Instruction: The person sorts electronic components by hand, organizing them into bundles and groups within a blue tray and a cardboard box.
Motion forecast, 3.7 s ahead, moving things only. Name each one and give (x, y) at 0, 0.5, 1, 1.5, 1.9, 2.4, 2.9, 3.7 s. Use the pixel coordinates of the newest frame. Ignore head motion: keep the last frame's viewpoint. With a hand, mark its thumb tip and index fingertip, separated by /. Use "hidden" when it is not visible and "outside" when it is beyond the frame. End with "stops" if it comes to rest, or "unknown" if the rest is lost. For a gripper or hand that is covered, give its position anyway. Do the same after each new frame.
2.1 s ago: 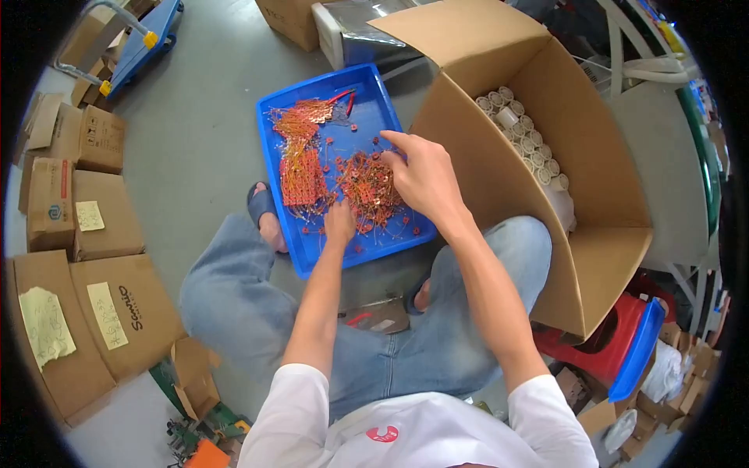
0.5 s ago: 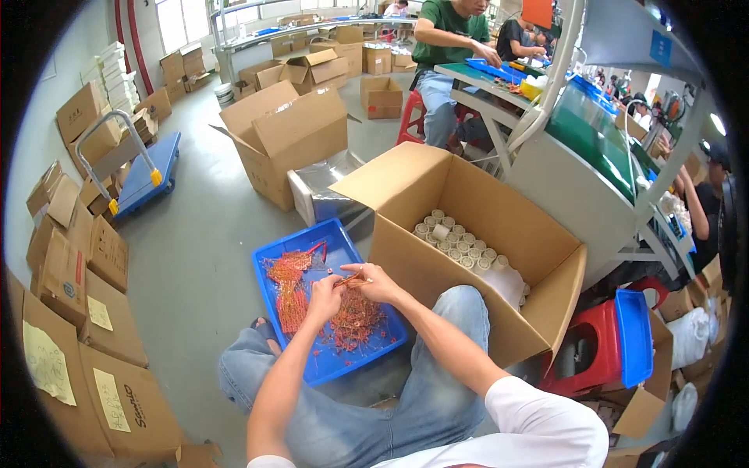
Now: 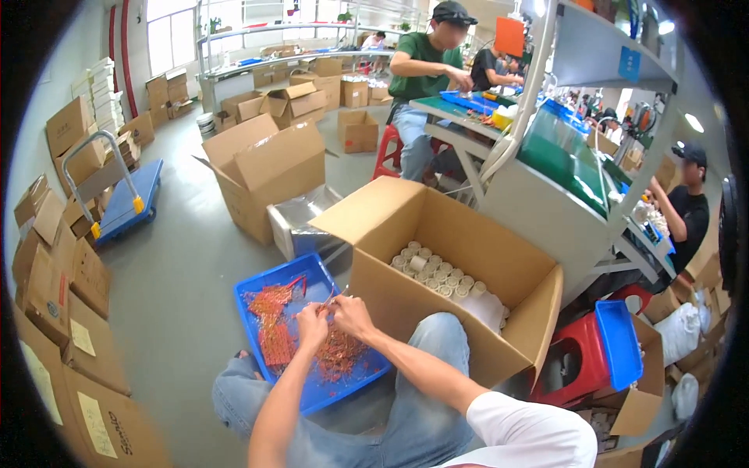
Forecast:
red circuit board panel with orange wires: (275, 342) (275, 342) (275, 342) (275, 342) (274, 337) (308, 313) (323, 319) (322, 318)
left hand: (326, 309)/(325, 306) (325, 314)/(324, 309) (326, 320)/(326, 317) (294, 353)/(277, 346) (293, 356)/(262, 339) (310, 338)/(288, 292) (332, 329)/(329, 326) (328, 306)/(324, 301)
right hand: (332, 305)/(333, 304) (332, 311)/(327, 307) (333, 316)/(333, 314) (328, 330)/(327, 314) (328, 337)/(326, 320) (323, 303)/(328, 300) (332, 319)/(326, 312) (340, 292)/(334, 288)

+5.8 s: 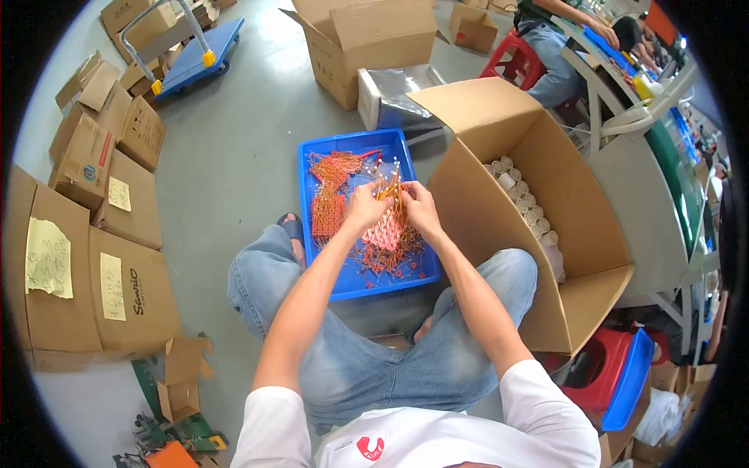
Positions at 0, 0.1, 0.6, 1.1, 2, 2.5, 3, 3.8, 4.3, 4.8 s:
red circuit board panel with orange wires: (386, 216) (380, 220) (384, 216) (380, 218) (373, 219) (373, 219) (369, 219) (383, 211) stops
left hand: (386, 199)/(380, 191) (388, 204)/(387, 195) (392, 197)/(385, 189) (389, 202)/(384, 199) (384, 201)/(386, 200) (380, 201)/(374, 204) (377, 204)/(367, 202) (389, 193)/(390, 189) stops
right hand: (399, 191)/(397, 186) (395, 192)/(390, 188) (406, 186)/(399, 182) (400, 195)/(395, 190) (392, 198)/(384, 190) (388, 204)/(391, 201) (388, 206)/(391, 198) (398, 189)/(397, 180) (404, 191)/(405, 185) (394, 195)/(392, 182)

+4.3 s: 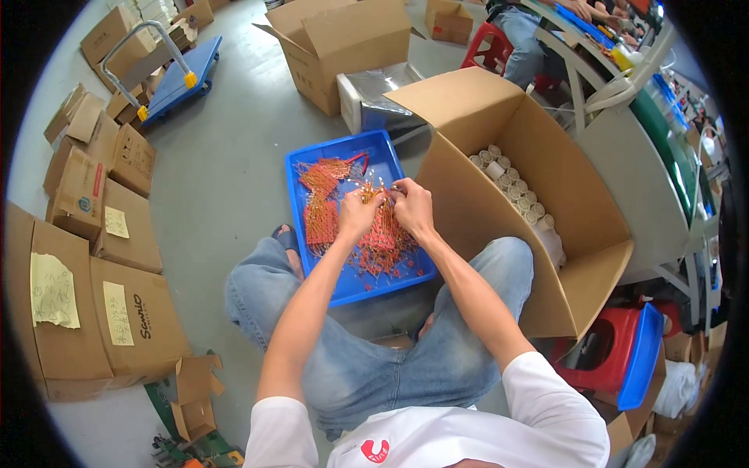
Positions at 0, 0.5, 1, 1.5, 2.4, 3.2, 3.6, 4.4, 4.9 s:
red circuit board panel with orange wires: (378, 218) (376, 214) (378, 216) (374, 222) (383, 195) (365, 188) (367, 187) (360, 182) (378, 191)

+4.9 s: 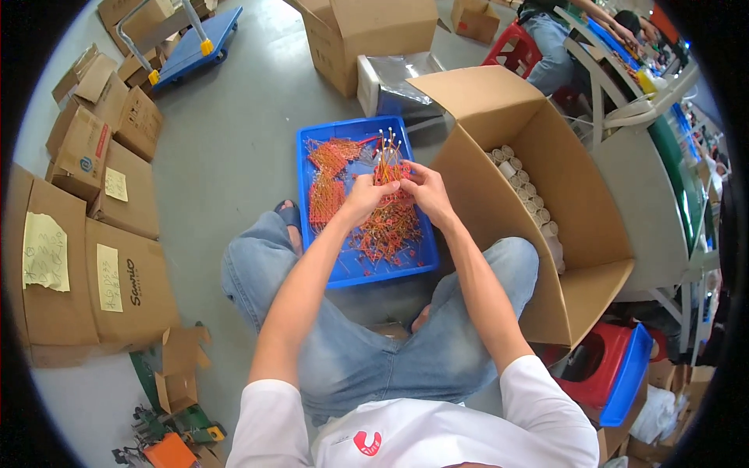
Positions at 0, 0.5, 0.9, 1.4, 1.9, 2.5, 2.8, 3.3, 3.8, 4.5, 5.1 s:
red circuit board panel with orange wires: (391, 175) (399, 179) (399, 179) (396, 190) (386, 186) (390, 185) (384, 183) (390, 188) (392, 189) (397, 186) (402, 186)
left hand: (397, 184)/(401, 178) (397, 171)/(387, 175) (393, 183)/(384, 172) (396, 198)/(384, 190) (390, 195)/(384, 183) (394, 195)/(385, 185) (394, 194)/(385, 184) (392, 198)/(385, 191) (388, 196)/(381, 191) (394, 191)/(395, 190) (401, 189)/(398, 188)
right hand: (401, 177)/(398, 166) (409, 176)/(413, 172) (408, 176)/(402, 172) (408, 196)/(406, 198) (400, 190)/(399, 183) (406, 190)/(409, 176) (400, 190)/(399, 179) (403, 198)/(404, 196) (406, 201)/(406, 190) (406, 185)/(403, 183) (410, 185)/(408, 187)

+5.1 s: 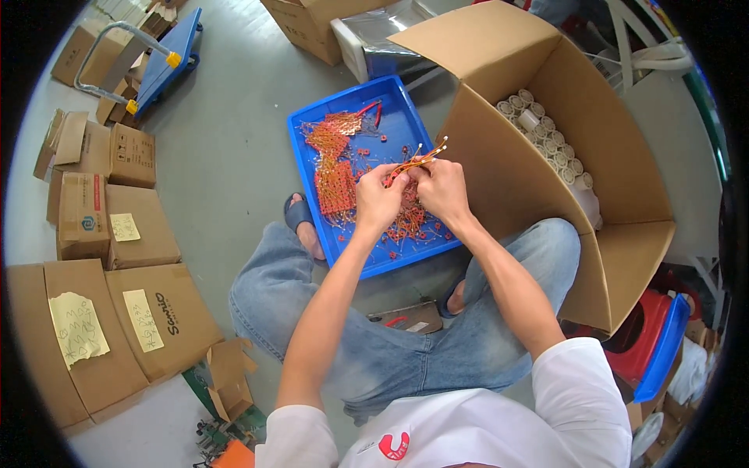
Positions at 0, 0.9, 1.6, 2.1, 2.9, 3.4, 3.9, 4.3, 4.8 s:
red circuit board panel with orange wires: (336, 188) (336, 188) (336, 188) (336, 188) (339, 180) (304, 179) (393, 175) (400, 187) (409, 181)
left hand: (406, 174)/(404, 171) (386, 178)/(380, 161) (405, 182)/(401, 168) (404, 186)/(400, 177) (351, 202)/(322, 182) (305, 195)/(303, 194) (403, 212)/(397, 182) (404, 171)/(409, 162) (399, 166)/(390, 169)
right hand: (416, 168)/(414, 170) (413, 179)/(414, 168) (410, 176)/(404, 165) (415, 188)/(407, 173) (402, 241)/(392, 223) (390, 248)/(383, 231) (405, 174)/(395, 169) (408, 165)/(397, 153) (419, 163)/(416, 159)

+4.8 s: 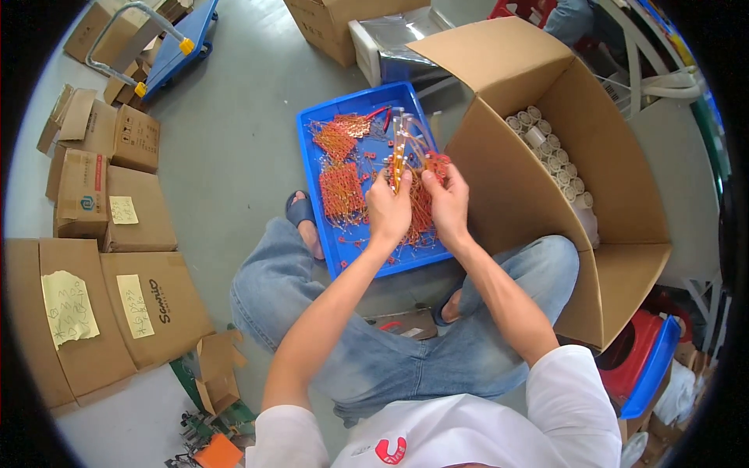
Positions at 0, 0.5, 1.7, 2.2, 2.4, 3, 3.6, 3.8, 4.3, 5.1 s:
red circuit board panel with orange wires: (415, 187) (410, 177) (390, 174) (386, 178) (385, 178) (392, 178) (384, 186) (381, 183) (377, 179) (386, 165)
left hand: (408, 172)/(398, 174) (411, 171)/(400, 161) (390, 178)/(377, 172) (387, 177)/(376, 158) (386, 179)/(376, 163) (399, 183)/(389, 176) (385, 171)/(384, 178) (384, 168)/(382, 174) (379, 164)/(369, 157) (398, 170)/(393, 154)
right hand: (427, 171)/(425, 166) (450, 155)/(449, 147) (428, 170)/(436, 155) (426, 161)/(415, 157) (420, 170)/(409, 174) (428, 168)/(429, 171) (389, 204)/(385, 215) (394, 209)/(390, 216) (396, 203)/(393, 201) (415, 176)/(406, 164)

